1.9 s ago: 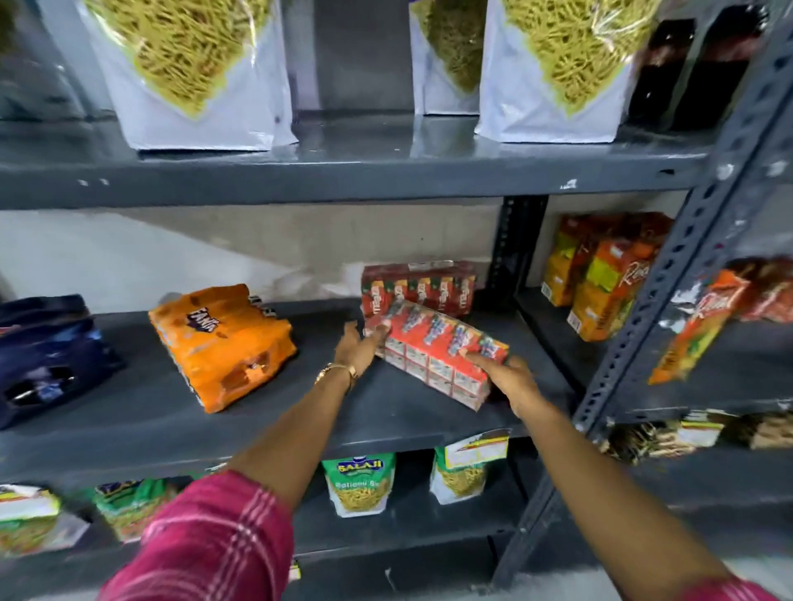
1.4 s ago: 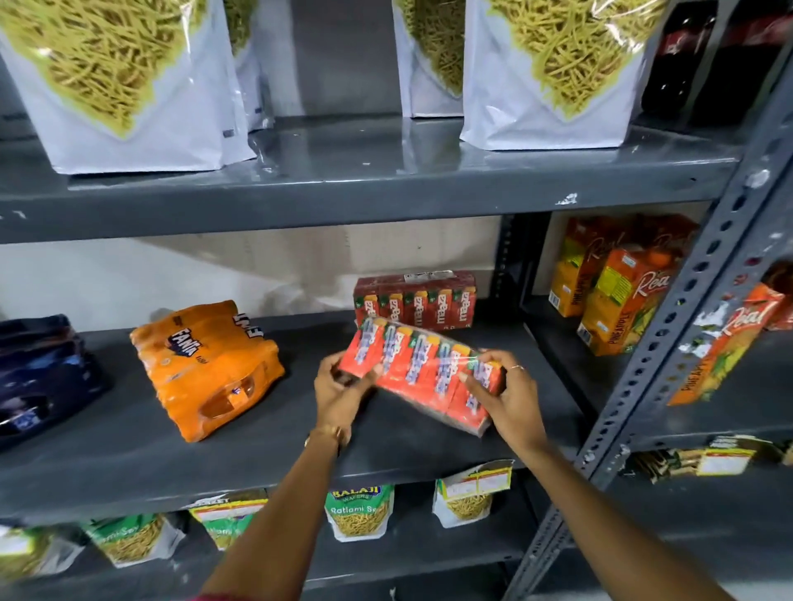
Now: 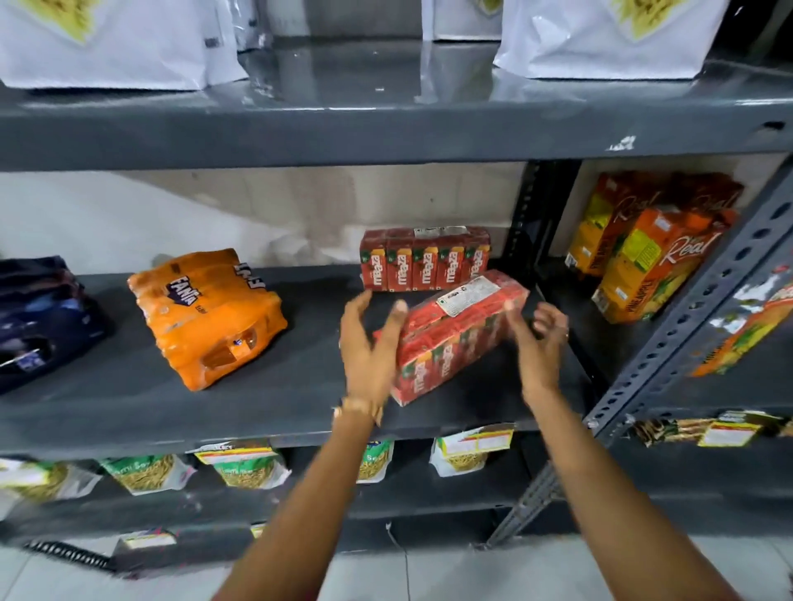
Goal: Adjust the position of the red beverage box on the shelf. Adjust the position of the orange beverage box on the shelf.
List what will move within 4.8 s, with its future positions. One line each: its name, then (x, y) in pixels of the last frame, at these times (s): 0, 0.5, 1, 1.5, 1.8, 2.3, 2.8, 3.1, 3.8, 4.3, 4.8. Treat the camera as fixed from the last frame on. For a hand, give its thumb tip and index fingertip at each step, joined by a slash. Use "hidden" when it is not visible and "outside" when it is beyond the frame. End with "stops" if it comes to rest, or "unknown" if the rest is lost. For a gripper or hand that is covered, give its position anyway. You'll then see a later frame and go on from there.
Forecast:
red Maaza juice carton multipack: (452, 332) (438, 327) (446, 363) (446, 366) (445, 364) (447, 366) (482, 368) stops
orange Fanta bottle multipack: (207, 316) (207, 316) (207, 316) (207, 316) (207, 316) (207, 316) (202, 308) (226, 315) (219, 311) (207, 306) (229, 317)
left hand: (408, 309)/(378, 295) (387, 353)/(366, 334) (398, 408)/(365, 387) (379, 409)/(359, 387) (376, 408)/(354, 384) (382, 408)/(358, 383) (225, 316)/(211, 294) (193, 279)/(164, 267) (162, 332)/(140, 301) (203, 376)/(173, 315) (173, 354)/(160, 326)
right hand: (509, 305)/(525, 307) (477, 343)/(498, 328) (495, 394)/(520, 372) (499, 397)/(522, 378) (503, 394)/(521, 375) (505, 396)/(521, 372) (295, 392)/(303, 370) (196, 324)/(221, 355) (206, 370)/(259, 309) (238, 343)/(231, 339) (225, 349)/(270, 320)

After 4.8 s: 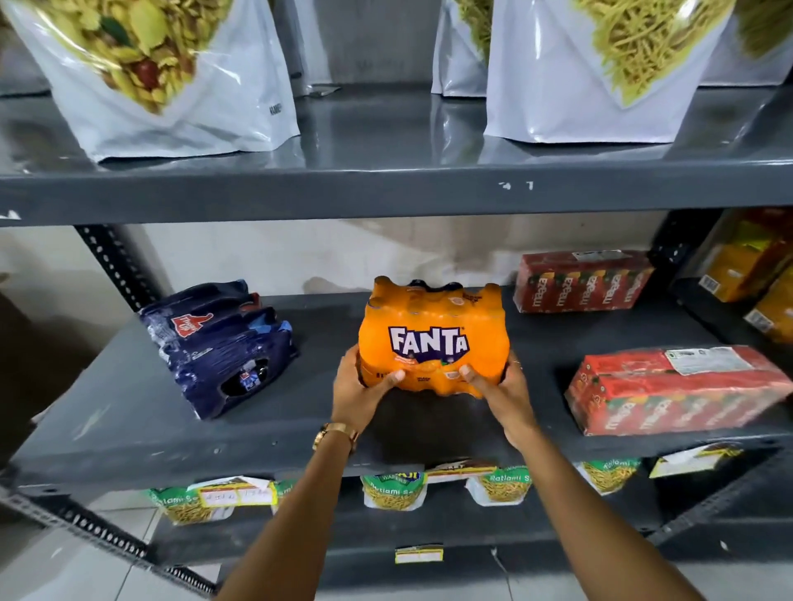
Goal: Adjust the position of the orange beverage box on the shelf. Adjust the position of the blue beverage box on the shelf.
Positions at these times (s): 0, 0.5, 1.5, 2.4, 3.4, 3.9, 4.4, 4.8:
orange Fanta bottle multipack: (432, 338) (444, 374) (455, 383) stops
blue Thums Up bottle multipack: (218, 346) (218, 346) (218, 346) (189, 338) (175, 343) (199, 340) (160, 394) (161, 396)
left hand: (402, 375)/(372, 347) (409, 423)/(373, 400) (292, 377)/(294, 365) (119, 340)/(118, 329) (110, 376)/(112, 359) (170, 380)/(147, 360) (118, 440)/(98, 415) (115, 442)/(96, 415)
right hand: (460, 370)/(481, 342) (487, 415)/(499, 394) (337, 518)/(351, 489) (155, 394)/(214, 353) (159, 434)/(170, 403) (240, 377)/(272, 356) (211, 434)/(248, 408) (211, 440)/(245, 414)

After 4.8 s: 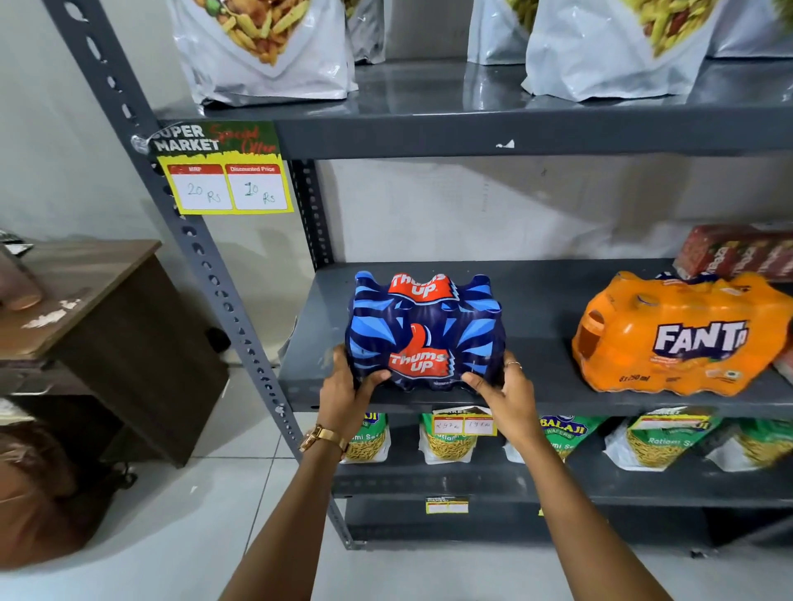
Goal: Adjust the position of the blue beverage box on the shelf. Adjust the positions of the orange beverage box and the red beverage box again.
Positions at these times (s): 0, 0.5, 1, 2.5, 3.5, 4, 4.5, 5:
red Maaza juice carton multipack: (786, 362) (786, 362) (786, 362) (786, 362) (786, 362) (735, 357) (675, 348) (672, 356)
orange Fanta bottle multipack: (682, 335) (682, 335) (682, 335) (673, 333) (662, 334) stops
blue Thums Up bottle multipack: (425, 330) (425, 329) (415, 327) (318, 340) stops
left hand: (384, 366)/(357, 345) (382, 366)/(358, 346) (369, 367)/(352, 348) (648, 378)/(606, 359) (643, 379)/(598, 350) outside outside/(792, 352) outside/(792, 358)
right hand: (463, 370)/(480, 352) (466, 370)/(485, 354) (458, 370)/(481, 349) (718, 383)/(718, 351) (709, 383)/(707, 352) outside outside outside

